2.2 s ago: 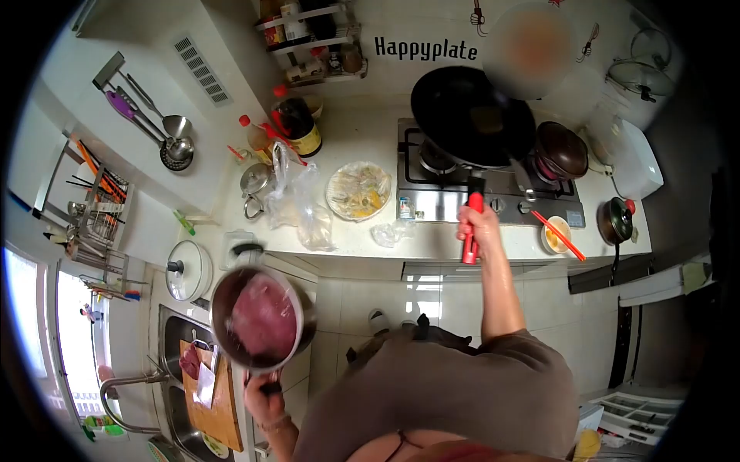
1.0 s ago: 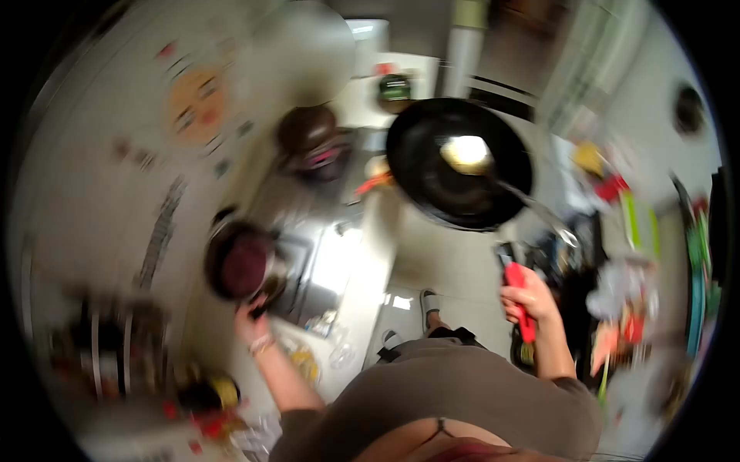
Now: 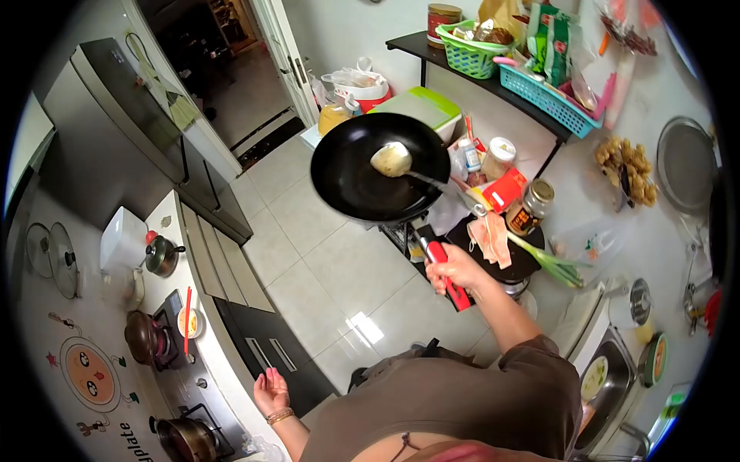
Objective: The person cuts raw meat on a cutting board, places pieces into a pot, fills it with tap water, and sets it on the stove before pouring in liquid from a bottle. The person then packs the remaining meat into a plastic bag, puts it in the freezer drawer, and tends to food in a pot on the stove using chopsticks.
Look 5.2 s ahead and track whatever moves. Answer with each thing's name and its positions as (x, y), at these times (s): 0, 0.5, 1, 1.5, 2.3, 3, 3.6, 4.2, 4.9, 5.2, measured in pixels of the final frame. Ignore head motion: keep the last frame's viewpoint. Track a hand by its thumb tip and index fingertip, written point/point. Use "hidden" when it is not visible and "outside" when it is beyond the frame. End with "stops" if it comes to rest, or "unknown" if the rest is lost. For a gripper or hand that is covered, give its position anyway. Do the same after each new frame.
black wok with red handle and spatula: (380, 167) (416, 106) (418, 101) stops
red chopsticks: (187, 322) (187, 322) (187, 322) (187, 322) (187, 322) (192, 329) (196, 335) (190, 334) (188, 326) (188, 326)
left hand: (258, 376)/(261, 373) (249, 322)/(252, 321) (284, 277)/(287, 276) (306, 293)/(309, 293) (205, 386)/(218, 388) (204, 381)/(205, 379) stops
right hand: (427, 269)/(432, 264) (426, 160)/(429, 161) (435, 147)/(436, 148) (471, 142)/(469, 137) (244, 320)/(239, 314) (180, 311)/(179, 311) (184, 318)/(183, 318) (171, 323)/(169, 324) (155, 425)/(153, 418) (155, 418)/(153, 411)

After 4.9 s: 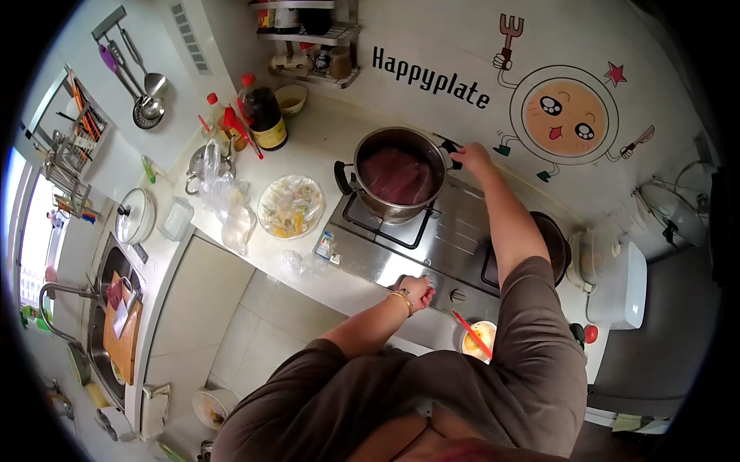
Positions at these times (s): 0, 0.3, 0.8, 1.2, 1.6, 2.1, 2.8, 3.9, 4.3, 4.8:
crumpled clear plastic wrap: (296, 263) (296, 263) (296, 263) (296, 263) (296, 263) (296, 263) (248, 278) (183, 427) hidden hidden
left hand: (428, 278)/(430, 283) (429, 277)/(430, 284) (427, 277)/(430, 283) (428, 277)/(429, 283) (427, 276)/(430, 282) (363, 284)/(358, 272) (239, 278)/(241, 275) (182, 431)/(182, 431) (183, 406)/(188, 407) (202, 362)/(204, 357)
right hand: (450, 156)/(461, 158) (455, 167)/(465, 172) (460, 180)/(468, 190) (492, 190)/(498, 192) (533, 296)/(536, 284) (490, 347)/(490, 337) (302, 320)/(309, 311) (183, 367)/(184, 359) (195, 369)/(200, 360) (297, 372)/(304, 367)

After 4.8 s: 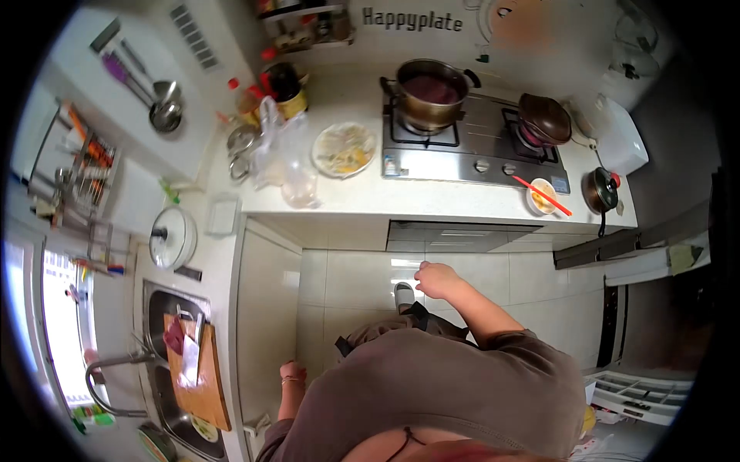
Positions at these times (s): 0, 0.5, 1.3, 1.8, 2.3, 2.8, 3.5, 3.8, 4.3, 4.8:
beige cabinet door: (330, 232) (330, 232) (330, 232) (330, 232) (330, 232) (309, 230) (277, 274) (270, 274) stops
left hand: (298, 362)/(297, 357) (311, 325)/(295, 321) (305, 366)/(292, 365) (317, 386)/(309, 400) (302, 263)/(306, 256) (349, 216)/(346, 213) (284, 318)/(266, 312) (263, 320)/(251, 312) (264, 323)/(252, 314) (263, 316)/(254, 316)
right hand: (419, 289)/(422, 282) (459, 251)/(463, 249) (431, 244)/(432, 239) (409, 247)/(405, 240) (369, 268)/(370, 259) (408, 292)/(411, 282) (378, 282)/(380, 277) (373, 264)/(376, 264) (359, 229)/(362, 224) (348, 211)/(352, 210)

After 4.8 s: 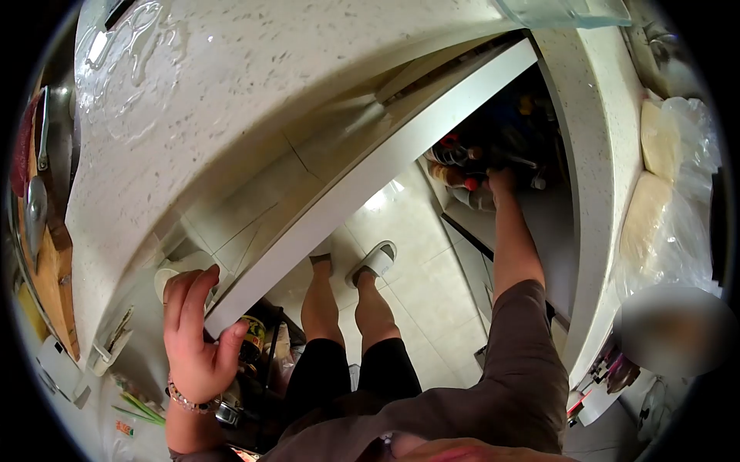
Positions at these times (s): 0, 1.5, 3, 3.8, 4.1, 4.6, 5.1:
beige cabinet door: (358, 173) (362, 164) (334, 183) stops
brown glass bottle: hidden (506, 193) outside hidden hidden hidden hidden
left hand: (249, 321)/(212, 273) (236, 319)/(208, 272) outside unknown
right hand: (492, 165)/(492, 166) (498, 177)/(500, 187) unknown

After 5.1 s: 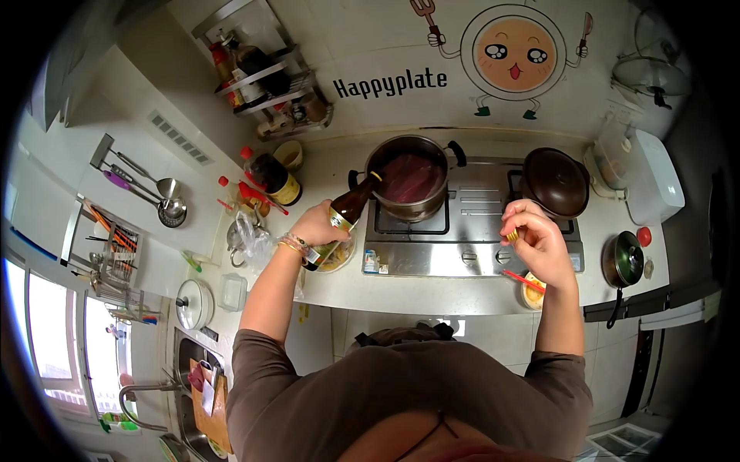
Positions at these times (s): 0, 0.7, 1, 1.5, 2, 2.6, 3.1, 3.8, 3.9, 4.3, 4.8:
beige cabinet door: (306, 337) (306, 337) (306, 337) (306, 337) (306, 337) (306, 337) (306, 337) (306, 337) (306, 337) (255, 342) (268, 339)
brown glass bottle: (341, 216) (340, 212) (340, 208) (342, 197) (312, 343) (288, 397) (308, 389) (305, 345) (304, 331) (330, 288) hidden
gold bottle cap: (512, 234) (516, 245) (516, 247) (476, 237) (308, 340) (274, 392) (321, 377) (314, 330) (315, 322) hidden hidden
left hand: (347, 238)/(335, 213) (345, 232)/(331, 208) (349, 225)/(336, 202) (358, 226)/(344, 186) (313, 367)/(315, 328) (289, 411)/(288, 388) (307, 400)/(301, 381) (309, 354)/(296, 340) (292, 353)/(279, 341) (262, 384)/(257, 381) (260, 379)/(260, 382)
right hand: (520, 244)/(506, 235) (522, 254)/(511, 244) (522, 256)/(510, 245) (475, 253)/(473, 227) (323, 344)/(302, 337) (280, 399)/(268, 382) (304, 372)/(302, 362) (310, 335)/(314, 331) (309, 323)/(315, 320) (324, 278)/(328, 274) (349, 266)/(352, 261)

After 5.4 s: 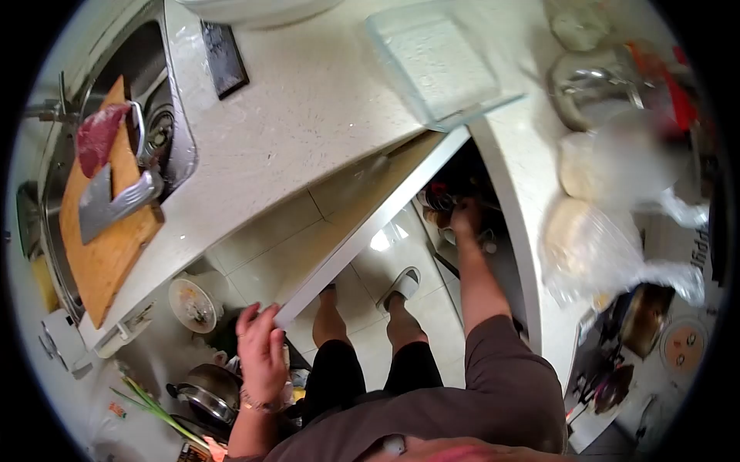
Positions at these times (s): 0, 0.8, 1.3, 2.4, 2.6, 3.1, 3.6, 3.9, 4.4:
beige cabinet door: (370, 225) (468, 259) (452, 225) stops
glass lid with black knob: outside outside outside outside outside outside outside hidden (659, 329)
left hand: (279, 329)/(275, 309) (518, 340)/(518, 330) (526, 328)/(532, 325) (279, 412)/(277, 407) (297, 430)/(301, 431) (265, 372)/(267, 368) (219, 321)/(226, 316) (239, 287)/(244, 286) (306, 302)/(305, 296)
right hand: (457, 204)/(462, 200) (481, 398)/(480, 395) (464, 418)/(463, 413) (423, 386)/(419, 378) (393, 397)/(384, 388) unknown

